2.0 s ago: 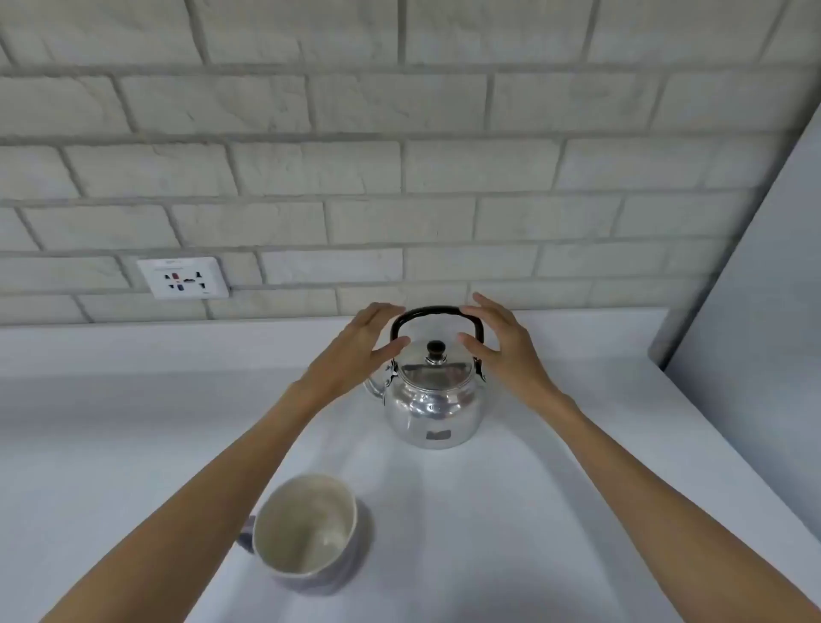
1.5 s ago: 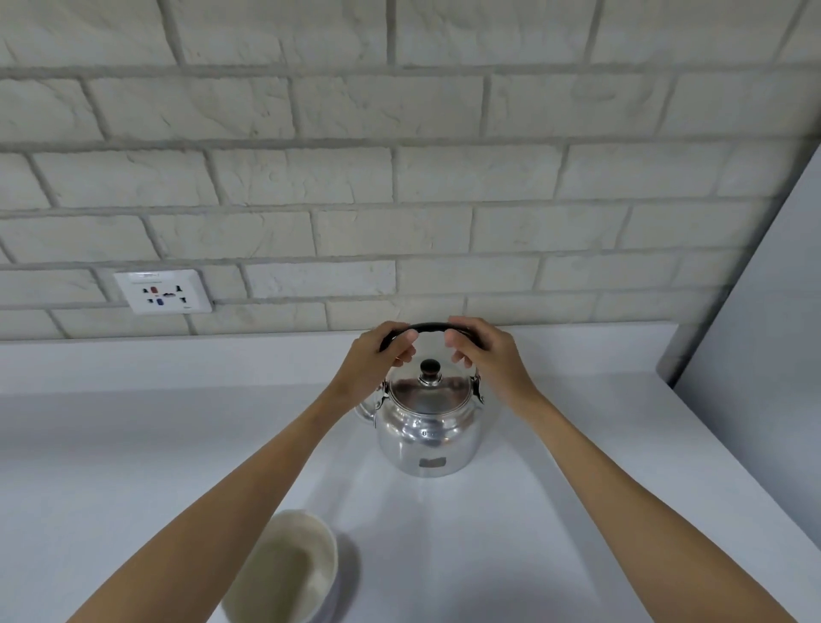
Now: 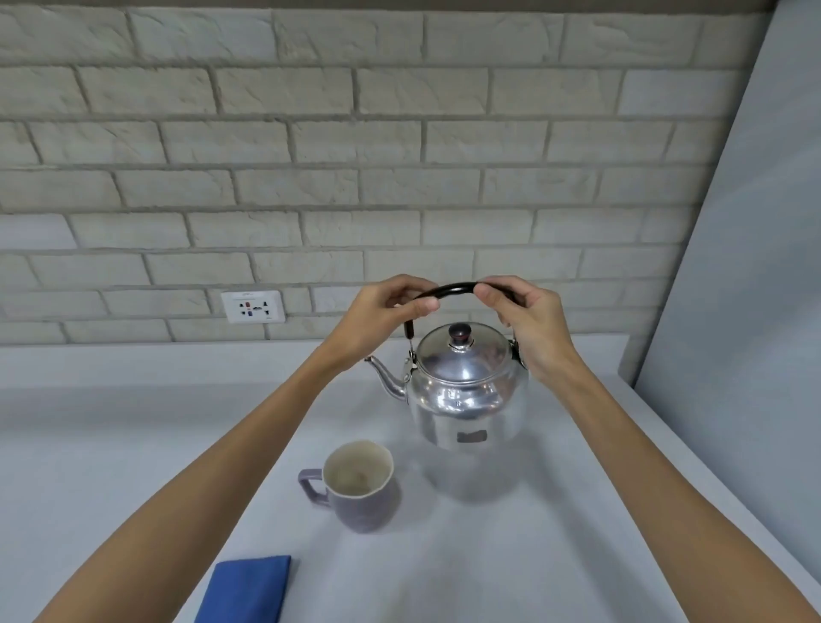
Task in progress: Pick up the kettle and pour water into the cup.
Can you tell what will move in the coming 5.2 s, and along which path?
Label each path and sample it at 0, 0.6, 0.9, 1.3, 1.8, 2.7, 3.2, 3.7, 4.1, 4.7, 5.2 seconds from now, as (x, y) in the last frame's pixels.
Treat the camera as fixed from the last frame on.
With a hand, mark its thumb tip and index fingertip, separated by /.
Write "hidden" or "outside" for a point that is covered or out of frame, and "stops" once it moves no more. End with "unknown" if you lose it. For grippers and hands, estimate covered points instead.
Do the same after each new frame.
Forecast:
silver kettle with black handle: (466, 384) (465, 441) (470, 451) (480, 443) (485, 437) (493, 425) (495, 420) (494, 413) (493, 411) (479, 447) (470, 420)
left hand: (436, 304)/(439, 292) (355, 509)/(346, 427) (364, 515)/(354, 443) (365, 516)/(358, 447) (366, 516)/(359, 447) (365, 516)/(358, 447) (366, 516)/(359, 446) (366, 517)/(359, 446) (366, 517)/(358, 447) (365, 515)/(351, 435) (367, 384)/(363, 343)
right hand: (478, 290)/(476, 283) (450, 348)/(449, 339) (439, 364)/(437, 354) (438, 363)/(436, 355) (439, 358)/(437, 352) (439, 352)/(437, 343) (437, 348)/(436, 339) (432, 343)/(430, 333) (427, 344)/(427, 335) (448, 359)/(445, 353) (487, 326)/(478, 322)

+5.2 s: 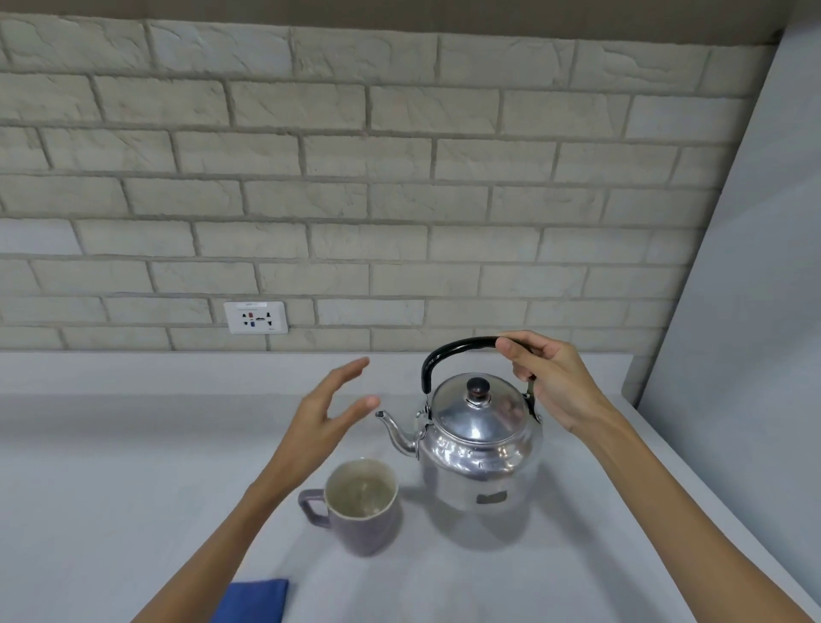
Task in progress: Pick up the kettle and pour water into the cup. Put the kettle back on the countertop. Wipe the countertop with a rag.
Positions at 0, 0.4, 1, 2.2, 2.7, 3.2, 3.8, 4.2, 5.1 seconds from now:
silver kettle with black handle: (478, 439) (465, 444) (452, 433) (444, 417) stops
folded blue rag: (253, 605) (253, 605) (253, 605) (253, 605) (253, 605) (253, 605) outside outside outside
left hand: (376, 400)/(372, 357) (450, 375)/(450, 353) (442, 371)/(448, 367) (431, 353)/(431, 329) (393, 411)/(395, 397) (315, 532)/(321, 514) outside outside outside/(264, 621)
right hand: (498, 344)/(489, 339) (489, 361)/(479, 357) (468, 366)/(465, 360) (467, 331)/(470, 317) (412, 416)/(407, 407) (326, 541)/(322, 529) (251, 609)/(275, 587) (255, 603)/(267, 592) outside/(300, 603)

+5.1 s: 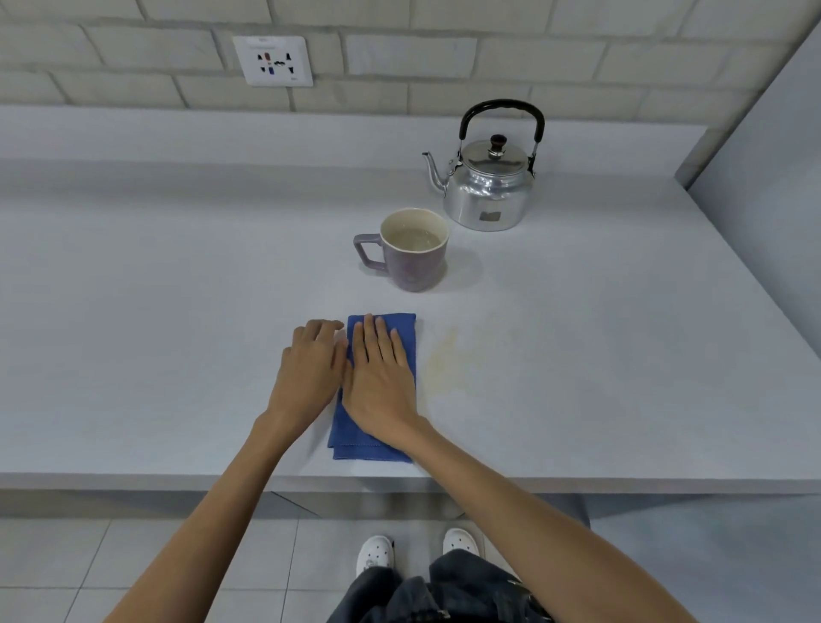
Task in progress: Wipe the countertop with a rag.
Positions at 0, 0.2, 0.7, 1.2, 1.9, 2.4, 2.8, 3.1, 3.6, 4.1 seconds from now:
folded blue rag: (376, 387) (405, 402) (437, 365) (498, 411) (486, 415) (539, 342) (457, 383) (517, 427) (438, 360) (384, 392)
left hand: (337, 341)/(337, 327) (355, 345)/(355, 324) (373, 348)/(367, 318) (374, 351)/(368, 321) (373, 353)/(366, 322) (378, 357)/(366, 323) (379, 357)/(365, 321) (380, 357)/(366, 321) (371, 350)/(360, 322) (349, 339)/(350, 318)
right hand: (350, 355)/(364, 318) (373, 371)/(379, 332) (411, 337)/(413, 302) (477, 377)/(467, 339) (467, 384)/(457, 344) (516, 314)/(515, 281) (434, 357)/(428, 319) (485, 397)/(478, 351) (415, 329)/(427, 296) (345, 371)/(347, 325)

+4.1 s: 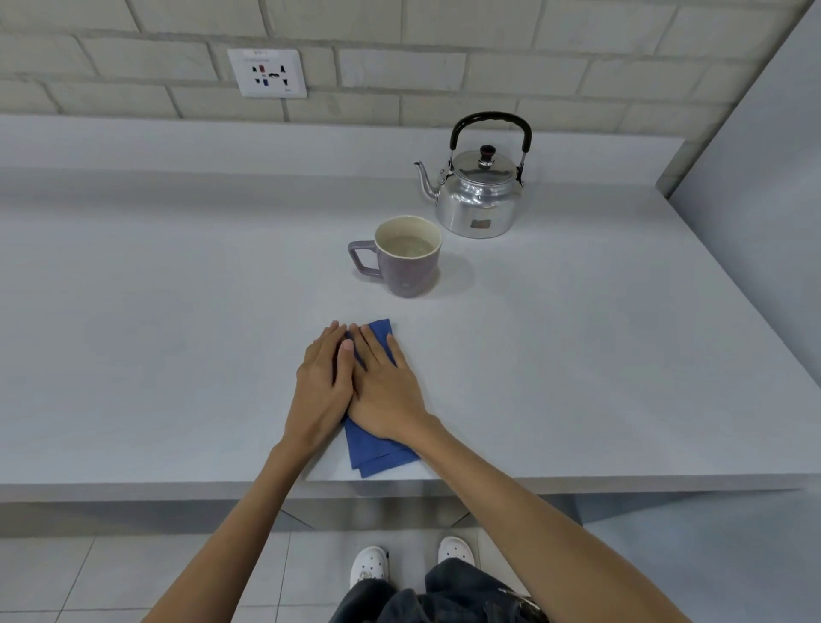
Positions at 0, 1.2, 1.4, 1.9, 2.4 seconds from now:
folded blue rag: (378, 398) (354, 373) (311, 375) (297, 374) (295, 369)
left hand: (345, 344)/(346, 324) (328, 409)/(316, 391) (283, 413)/(269, 395) (294, 393)/(259, 358) (315, 397)/(271, 357)
right hand: (341, 376)/(342, 330) (347, 303)/(339, 305) (308, 305)/(297, 308) (280, 325)/(276, 294) (275, 331)/(280, 303)

